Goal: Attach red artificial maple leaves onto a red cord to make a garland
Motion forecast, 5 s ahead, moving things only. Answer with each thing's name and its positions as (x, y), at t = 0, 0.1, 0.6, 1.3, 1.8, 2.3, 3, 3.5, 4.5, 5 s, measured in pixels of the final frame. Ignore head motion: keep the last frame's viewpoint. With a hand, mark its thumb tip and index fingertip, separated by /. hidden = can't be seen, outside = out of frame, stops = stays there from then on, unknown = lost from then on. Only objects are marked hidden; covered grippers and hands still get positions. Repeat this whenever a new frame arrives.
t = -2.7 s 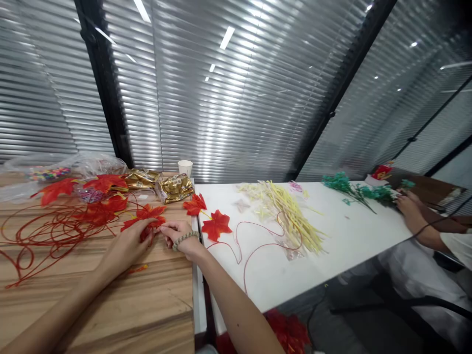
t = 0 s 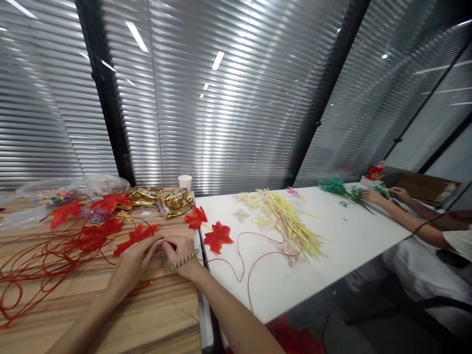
long red cord: (43, 270) (42, 272) (33, 274) (57, 261) (46, 267) (46, 267) (37, 268) (34, 269) (40, 266) (50, 263)
red artificial maple leaf: (139, 236) (136, 238) (127, 238) (150, 235) (147, 232) (149, 232) (137, 228) (136, 231) (142, 229) (155, 241)
left hand: (161, 246)/(165, 240) (161, 247)/(164, 243) (154, 238)/(159, 244) (160, 248)/(159, 242) (152, 248)/(158, 245) (149, 247)/(157, 245) (153, 246)/(158, 247) (153, 246)/(160, 244) (143, 246)/(150, 242) (139, 243)/(146, 243)
right hand: (164, 244)/(155, 250) (165, 244)/(155, 248) (159, 246)/(153, 256) (169, 235)/(167, 247) (165, 243)/(161, 252) (164, 245)/(158, 257) (164, 243)/(162, 259) (162, 241)/(158, 250) (161, 241)/(158, 244) (176, 228)/(170, 233)

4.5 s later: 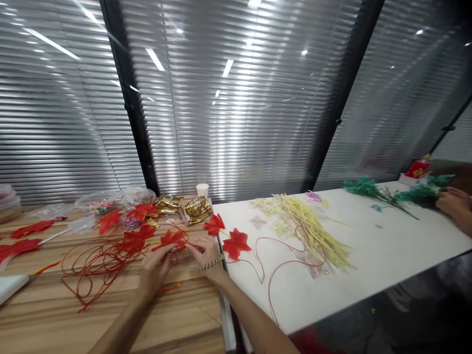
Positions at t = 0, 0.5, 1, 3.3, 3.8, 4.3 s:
long red cord: (97, 265) (104, 263) (105, 258) (67, 272) (103, 252) (121, 281)
red artificial maple leaf: (172, 239) (182, 249) (173, 252) stops
left hand: (170, 251)/(176, 248) (166, 248)/(171, 249) (139, 236)/(155, 240) unknown
right hand: (185, 247)/(182, 250) (197, 236)/(192, 240) (204, 231)/(199, 237) (268, 219)/(261, 223) (248, 215)/(241, 221) (235, 216)/(229, 223)

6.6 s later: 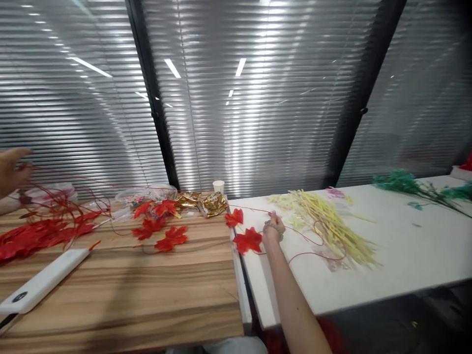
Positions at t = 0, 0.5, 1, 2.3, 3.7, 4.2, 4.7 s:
long red cord: (59, 206) (47, 231) (29, 267) (163, 244) (145, 257) (139, 247) (157, 259)

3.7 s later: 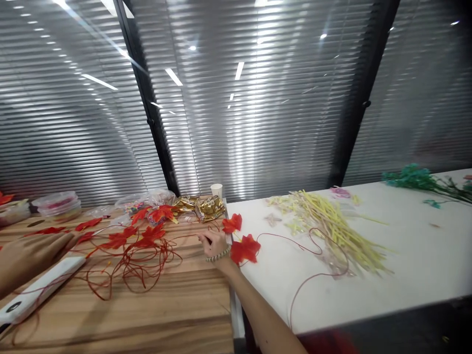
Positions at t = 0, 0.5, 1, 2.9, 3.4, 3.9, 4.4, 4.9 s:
long red cord: (134, 264) (128, 253) (147, 265) (191, 248) (193, 255) (188, 231) (179, 227) (156, 236)
right hand: (200, 232)/(197, 238) (196, 235)/(195, 243) (196, 239)/(192, 243) (206, 223)/(203, 228) (208, 222)/(209, 230) (205, 225)/(206, 233) (208, 222)/(209, 230) (190, 242)/(185, 238)

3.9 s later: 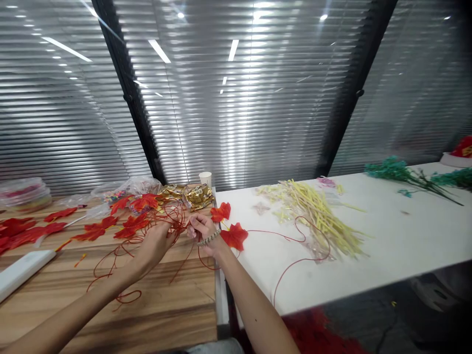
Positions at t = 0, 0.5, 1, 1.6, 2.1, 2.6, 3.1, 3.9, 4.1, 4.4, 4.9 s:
long red cord: (171, 224) (161, 220) (134, 230) (157, 239) (153, 242) (168, 237) (169, 237) (171, 230) stops
left hand: (177, 231)/(179, 227) (164, 228)/(167, 224) (148, 245)/(154, 247) (163, 237)/(161, 239) (138, 240)/(147, 232) (145, 240)/(161, 232) (148, 247)/(163, 244) (165, 250)/(168, 248) (173, 239)/(175, 236) (180, 229)/(179, 224) (173, 226)/(169, 231)
right hand: (189, 218)/(190, 226) (193, 214)/(194, 222) (173, 236)/(168, 232) (175, 238)/(172, 242) (181, 229)/(177, 233) (175, 234)/(170, 235) (187, 221)/(183, 225) (177, 226)/(177, 233) (180, 223)/(179, 228) (183, 219)/(181, 224) (173, 234)/(173, 233)

